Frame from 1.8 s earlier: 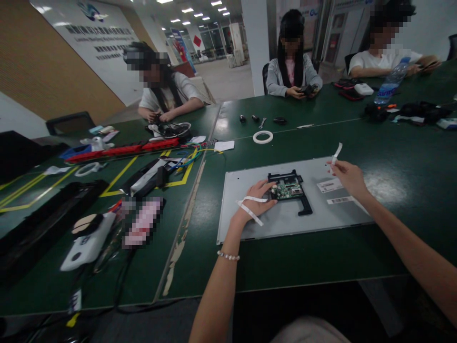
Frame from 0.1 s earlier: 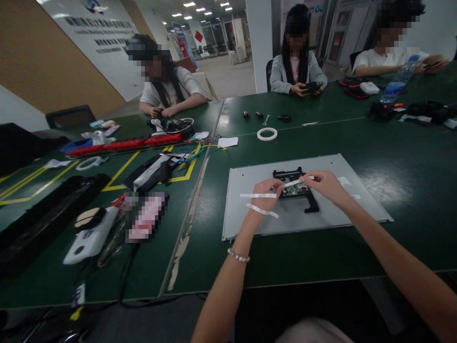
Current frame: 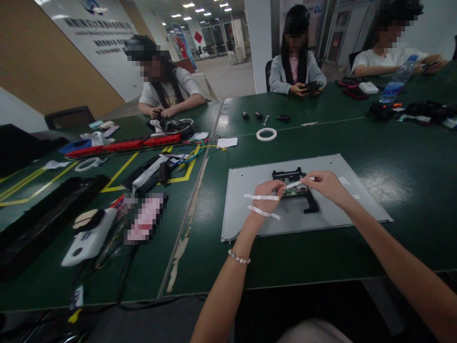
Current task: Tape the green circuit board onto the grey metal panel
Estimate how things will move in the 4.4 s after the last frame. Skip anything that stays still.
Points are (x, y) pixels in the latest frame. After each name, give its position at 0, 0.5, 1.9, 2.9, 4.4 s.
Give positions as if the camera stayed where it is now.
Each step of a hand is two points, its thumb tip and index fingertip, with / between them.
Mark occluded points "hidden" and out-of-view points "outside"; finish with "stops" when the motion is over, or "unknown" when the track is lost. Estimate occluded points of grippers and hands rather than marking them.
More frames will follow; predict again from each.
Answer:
white tape strip: (294, 184) (290, 184) (293, 181) (307, 191) (313, 198)
white tape strip: (261, 197) (261, 197) (262, 198) (278, 202) (288, 206)
white tape strip: (264, 212) (265, 212) (266, 212) (279, 217) (289, 221)
left hand: (283, 187)/(286, 186) (284, 187)/(286, 186) (283, 186)/(285, 184) (297, 193)/(295, 196) (304, 199)/(300, 198)
right hand: (301, 180)/(302, 183) (300, 185)/(297, 187) (305, 181)/(296, 176) (320, 188)/(315, 190) (322, 195)/(323, 195)

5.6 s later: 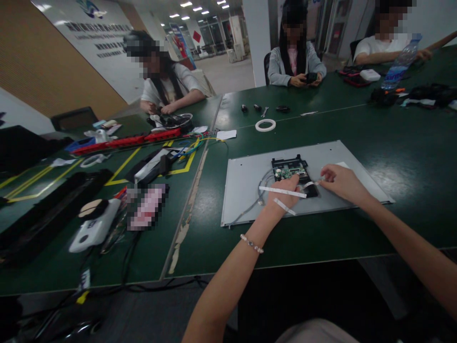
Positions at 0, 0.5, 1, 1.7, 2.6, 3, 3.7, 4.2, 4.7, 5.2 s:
white tape strip: (283, 191) (284, 190) (284, 190) (281, 190) (294, 158) (302, 156) (298, 158) stops
white tape strip: (285, 206) (285, 205) (286, 205) (286, 205) (281, 201) (278, 172) stops
left hand: (298, 188)/(296, 184) (301, 187)/(296, 186) (301, 187)/(297, 187) (300, 190)/(297, 187) (296, 176)/(294, 177) (287, 154)/(292, 150) (290, 160)/(296, 157) stops
right hand: (319, 182)/(321, 178) (320, 183)/(321, 182) (322, 180)/(322, 180) (304, 197)/(298, 196) (310, 163)/(307, 161) (311, 162)/(307, 161) (310, 167)/(305, 165) (313, 169)/(306, 170) (313, 169)/(306, 170) (317, 171)/(308, 174)

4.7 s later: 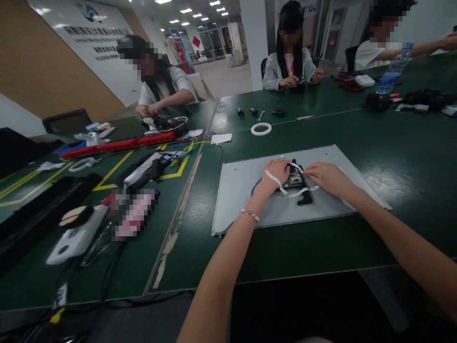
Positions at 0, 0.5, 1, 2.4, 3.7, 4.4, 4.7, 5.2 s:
white tape strip: (276, 180) (276, 180) (277, 180) (276, 171) (292, 171) (274, 175) (266, 182) (257, 187)
left hand: (288, 167)/(290, 163) (288, 167)/(290, 163) (288, 167)/(291, 162) (290, 152)/(289, 143) (259, 195)/(263, 175) (252, 185)/(253, 173) (249, 178)/(251, 176) (256, 182)/(258, 180)
right hand: (309, 175)/(302, 176) (313, 178)/(304, 180) (311, 176)/(304, 178) (296, 188)/(284, 177) (302, 180)/(294, 176) (292, 187)/(284, 183) (284, 191)/(276, 188) (270, 197)/(268, 197)

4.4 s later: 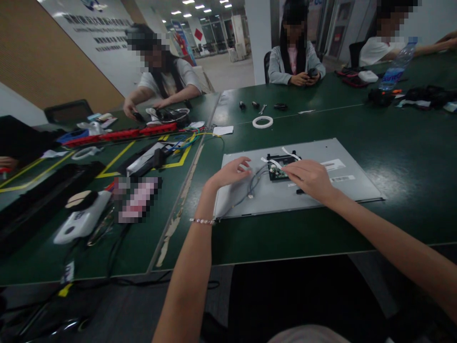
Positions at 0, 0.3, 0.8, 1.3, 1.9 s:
white tape strip: (272, 163) (265, 170) (256, 175) (258, 180) (259, 182)
left hand: (250, 174)/(252, 163) (248, 166)/(250, 165) (254, 171)/(257, 168) (257, 176)/(258, 172) (256, 176)/(256, 172)
right hand: (289, 174)/(282, 171) (281, 178)/(274, 176) (268, 184)/(266, 185) (265, 188)/(261, 187) (263, 204)/(260, 194)

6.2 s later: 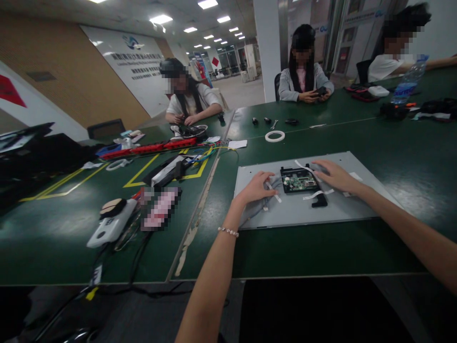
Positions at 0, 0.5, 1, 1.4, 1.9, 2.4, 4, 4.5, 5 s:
grey metal panel: (311, 191) (311, 191) (311, 191) (311, 191) (311, 191) (311, 191) (326, 187) (360, 185) (392, 182)
green circuit board in black bracket: (299, 181) (299, 181) (299, 181) (299, 181) (299, 181) (299, 181) (315, 177) (348, 172) (381, 167)
left hand: (276, 194)/(276, 176) (277, 194)/(277, 177) (277, 194)/(277, 177) (277, 195)/(277, 178) (277, 195)/(278, 178) (277, 195)/(278, 178) (252, 179)/(252, 175) (256, 179)/(255, 177) (259, 181)/(258, 178)
right hand: (316, 172)/(310, 162) (315, 177)/(306, 165) (315, 171)/(305, 164) (297, 165)/(294, 165) (297, 167)/(293, 163) (302, 171)/(296, 160) (344, 172)/(336, 162) unknown

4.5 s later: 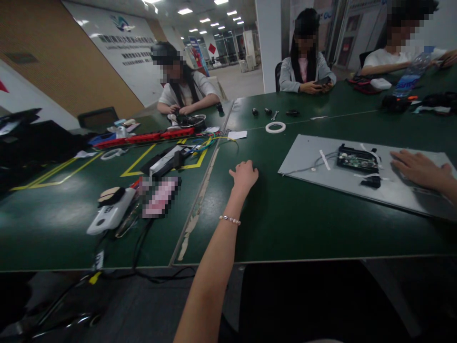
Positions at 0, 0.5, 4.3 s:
grey metal panel: (357, 176) (388, 174) hidden
green circuit board in black bracket: (346, 164) (378, 159) hidden

